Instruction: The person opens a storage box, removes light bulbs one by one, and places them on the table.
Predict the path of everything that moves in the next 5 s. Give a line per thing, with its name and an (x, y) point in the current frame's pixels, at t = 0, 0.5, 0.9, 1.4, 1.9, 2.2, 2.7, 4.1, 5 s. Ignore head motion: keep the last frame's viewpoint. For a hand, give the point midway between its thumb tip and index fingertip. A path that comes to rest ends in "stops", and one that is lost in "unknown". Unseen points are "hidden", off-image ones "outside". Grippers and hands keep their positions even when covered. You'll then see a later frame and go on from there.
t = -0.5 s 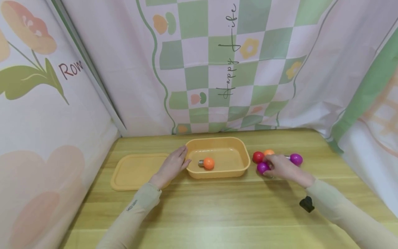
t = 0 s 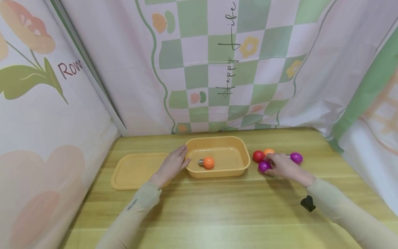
orange light bulb: (208, 163) (208, 163) (208, 163) (208, 163) (208, 163) (208, 163) (208, 163) (207, 163) (225, 154)
right hand: (272, 167) (274, 166) (275, 167) (271, 159) (255, 152) (245, 152) (229, 152) (216, 161) (234, 154)

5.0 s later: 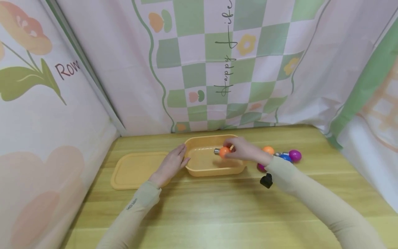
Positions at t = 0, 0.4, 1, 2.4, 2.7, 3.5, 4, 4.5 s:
orange light bulb: (223, 152) (238, 149) (264, 153) (287, 171) (287, 172) (288, 173) (284, 171) (284, 170)
right hand: (232, 153) (246, 149) (272, 154) (295, 171) (296, 172) (298, 173) (296, 171) (297, 170)

